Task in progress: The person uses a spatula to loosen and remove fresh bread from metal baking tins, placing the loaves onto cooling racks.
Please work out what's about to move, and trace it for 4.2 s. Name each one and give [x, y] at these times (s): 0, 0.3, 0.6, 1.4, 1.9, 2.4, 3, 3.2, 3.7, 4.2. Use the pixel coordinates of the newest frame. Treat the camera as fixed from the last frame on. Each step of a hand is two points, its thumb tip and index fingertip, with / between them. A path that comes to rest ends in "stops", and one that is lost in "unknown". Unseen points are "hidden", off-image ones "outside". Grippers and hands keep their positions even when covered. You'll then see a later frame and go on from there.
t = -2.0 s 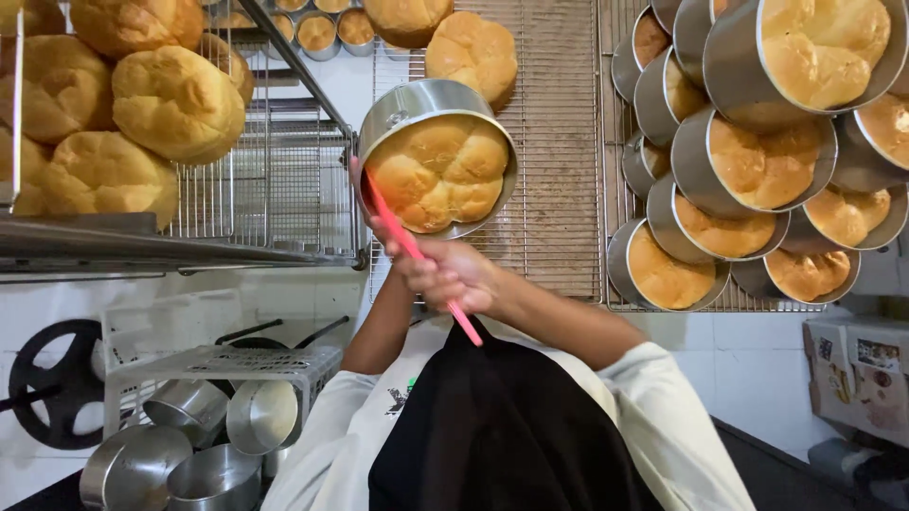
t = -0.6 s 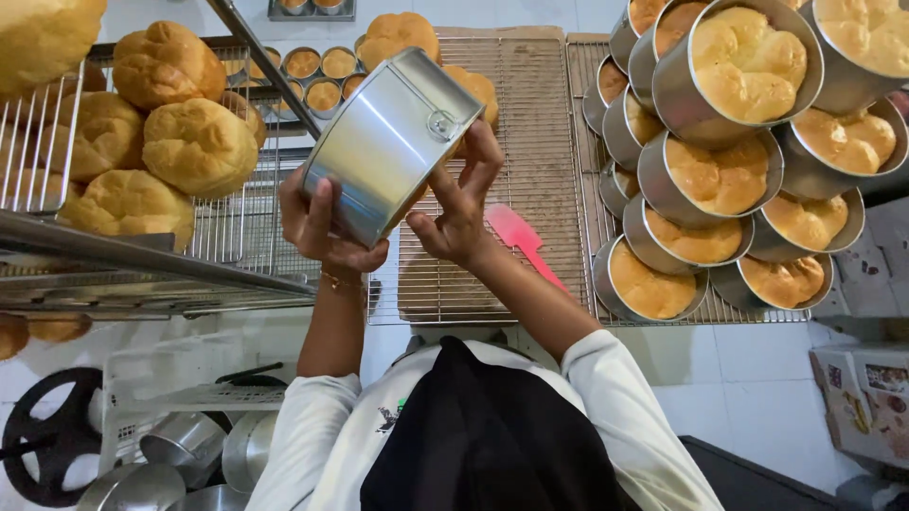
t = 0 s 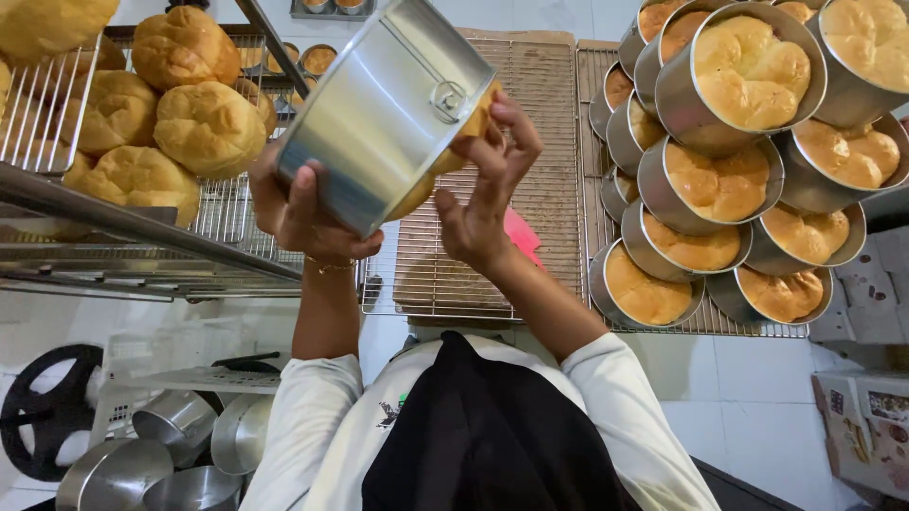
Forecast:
round metal baking tin: [386, 116] [415, 118] [452, 157] [431, 190] [463, 266] stops
round golden bread loaf: [452, 153] [464, 168] [488, 216] [472, 244] [540, 217] [488, 165] [545, 59] [540, 66] [541, 68] [537, 57]
left hand: [382, 236]/[305, 164] [415, 212]/[364, 139] [455, 235]/[434, 180] [425, 236]/[406, 195] [425, 206]/[415, 171] [444, 138]/[473, 142] [519, 9]/[532, 30] [520, 12]/[524, 30] [522, 15]/[524, 40] [438, 74]/[419, 62]
right hand: [442, 186]/[462, 131] [504, 190]/[507, 154] [533, 177]/[465, 148] [535, 221]/[489, 202] [616, 207]/[559, 188] [548, 161]/[534, 151] [577, 45]/[589, 56] [575, 45]/[582, 66] [599, 59]/[585, 55] [530, 103]/[530, 102]

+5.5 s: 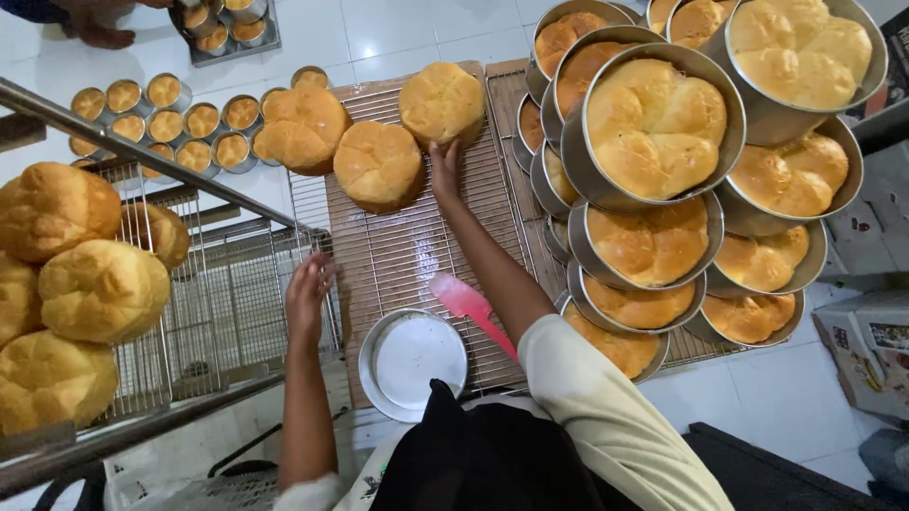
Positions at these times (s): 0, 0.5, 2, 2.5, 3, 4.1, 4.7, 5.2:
pink spatula: [476, 311] [476, 311] [476, 311] [476, 311] [476, 311] [476, 311] [476, 311] [428, 300]
round metal baking tin: [413, 365] [393, 370] outside outside stops
round browned bread loaf: [304, 128] [304, 128] [304, 128] [304, 128] [304, 128] [329, 131] [312, 126] [309, 124]
left hand: [311, 266]/[317, 253] [354, 388]/[343, 362] outside outside [375, 349]/[372, 336] [271, 122]/[279, 112] [234, 126]/[245, 106] [391, 256]/[378, 230]
right hand: [434, 141]/[458, 135] [413, 338]/[416, 296] outside outside [381, 377]/[371, 369] [357, 112]/[373, 115] [309, 110]/[328, 91] [416, 326]/[414, 298]

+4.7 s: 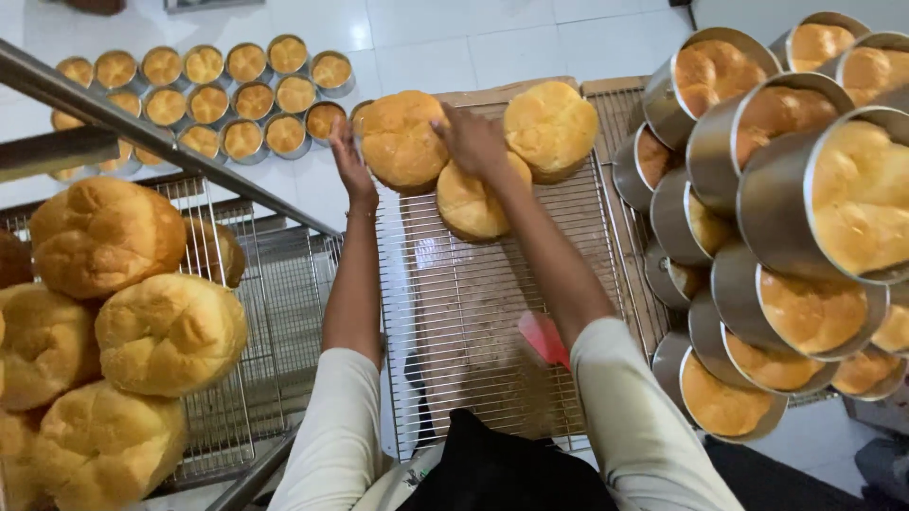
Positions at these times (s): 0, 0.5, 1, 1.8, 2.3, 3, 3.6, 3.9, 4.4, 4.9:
pink spatula: [545, 341] [563, 349] [686, 417] [686, 417] [554, 351] [569, 448] [550, 375] [522, 320] [506, 372] [469, 405]
round metal baking tin: [838, 199] [838, 199] [838, 199] [651, 269] [446, 361] [442, 368] [456, 372] [467, 353] [477, 351] [447, 334]
round golden bread loaf: [862, 194] [862, 194] [862, 194] [651, 298] [448, 364] [441, 375] [473, 377] [485, 357] [494, 361] [450, 340]
left hand: [331, 138]/[338, 115] [525, 298]/[514, 269] [720, 206]/[698, 158] [545, 302]/[554, 266] [395, 394]/[382, 366] [380, 396]/[352, 347] [434, 369]/[393, 345] [458, 362]/[422, 337] [469, 372]/[430, 345] [405, 372]/[384, 335]
right hand: [430, 127]/[444, 106] [568, 383]/[564, 351] outside [744, 365]/[823, 316] [571, 391]/[565, 367] [606, 458]/[586, 429] [541, 363]/[521, 324] [549, 334]/[539, 304] [519, 368]/[504, 361] [462, 391]/[438, 400]

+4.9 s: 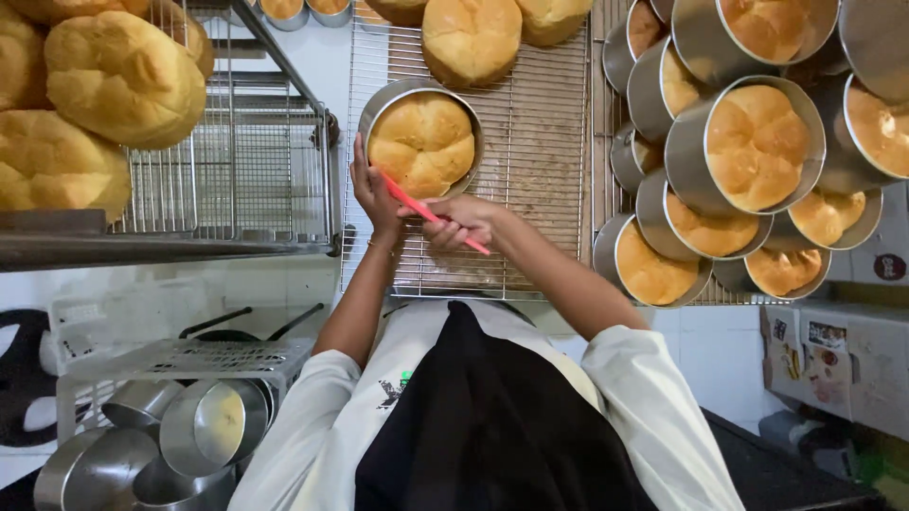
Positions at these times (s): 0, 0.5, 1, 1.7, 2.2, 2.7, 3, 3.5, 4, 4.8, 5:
pink spatula: [429, 214] [496, 199] [521, 204] stops
round metal baking tin: [419, 141] [393, 91] [476, 74] [449, 45] [480, 123] [432, 132] [403, 133] [412, 225] [424, 250] stops
round golden bread loaf: [420, 145] [394, 98] [486, 107] [483, 107] [477, 154] [473, 184] [457, 198] [521, 279] [433, 202] [520, 121] [520, 106]
left hand: [372, 165]/[358, 136] [335, 131]/[316, 88] [427, 145]/[396, 65] [412, 175]/[359, 81] [480, 213]/[468, 166] [425, 200]/[382, 148] [399, 217]/[342, 153] [365, 198]/[363, 196] [363, 177]/[412, 172] [480, 93]/[496, 104] [489, 81]/[492, 83]
right hand: [425, 212]/[400, 217] [507, 221]/[474, 211] [501, 168]/[515, 125] [450, 185]/[472, 132] [580, 125]/[513, 83] [578, 161]/[526, 126] [593, 187]/[550, 154] [606, 222]/[562, 193] [553, 217]/[519, 181] [556, 125]/[580, 115] [570, 99]/[579, 88]

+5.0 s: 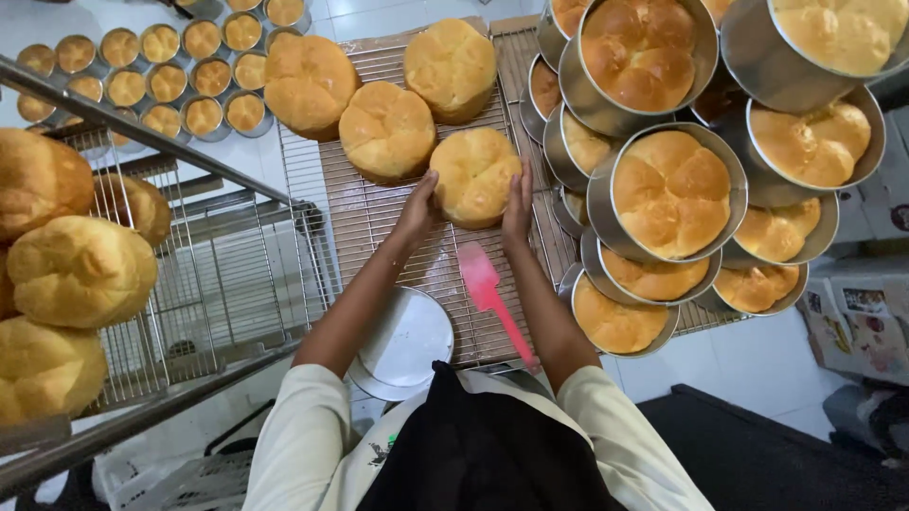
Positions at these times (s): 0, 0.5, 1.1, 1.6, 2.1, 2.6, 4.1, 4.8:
round metal baking tin: [401, 342] [401, 342] [401, 342] [388, 335] [354, 459] outside outside hidden
round golden bread loaf: [474, 176] [475, 162] [507, 142] stops
left hand: [433, 173]/[439, 167] [435, 156]/[446, 149] [366, 159]/[393, 159] [352, 357]/[341, 339] [348, 509]/[319, 510] outside outside [437, 346]/[432, 346]
right hand: [515, 175]/[524, 156] [521, 155]/[524, 138] [525, 175]/[522, 155] [421, 321]/[399, 296] [352, 451]/[315, 440] outside outside [489, 307]/[493, 278]

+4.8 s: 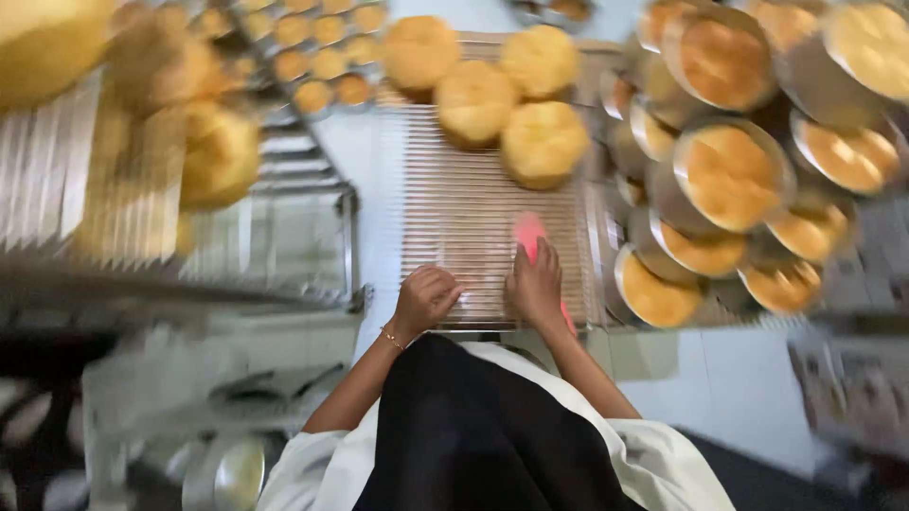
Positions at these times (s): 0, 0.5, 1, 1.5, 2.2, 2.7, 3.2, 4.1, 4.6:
pink spatula: [535, 253] [569, 260] outside outside [630, 129] [534, 145] [485, 133] [529, 135] [517, 143]
round metal tin with pale bread: [852, 60] [852, 60] [852, 34] [846, 41] [539, 145] [419, 161] [417, 157] [455, 151] [463, 149]
left hand: [460, 289]/[454, 289] [580, 203]/[585, 194] [721, 166]/[731, 145] [715, 170]/[726, 153] [480, 148]/[481, 123] [367, 171]/[347, 136] [367, 164]/[347, 129] [407, 156]/[395, 111] [414, 155]/[401, 107]
right hand: [509, 271]/[517, 243] [576, 292]/[587, 266] outside/[908, 87] [888, 76]/[885, 77] [620, 173]/[641, 128] [575, 170]/[541, 140] [499, 161]/[474, 123] [529, 167]/[520, 116] [511, 174]/[505, 125]

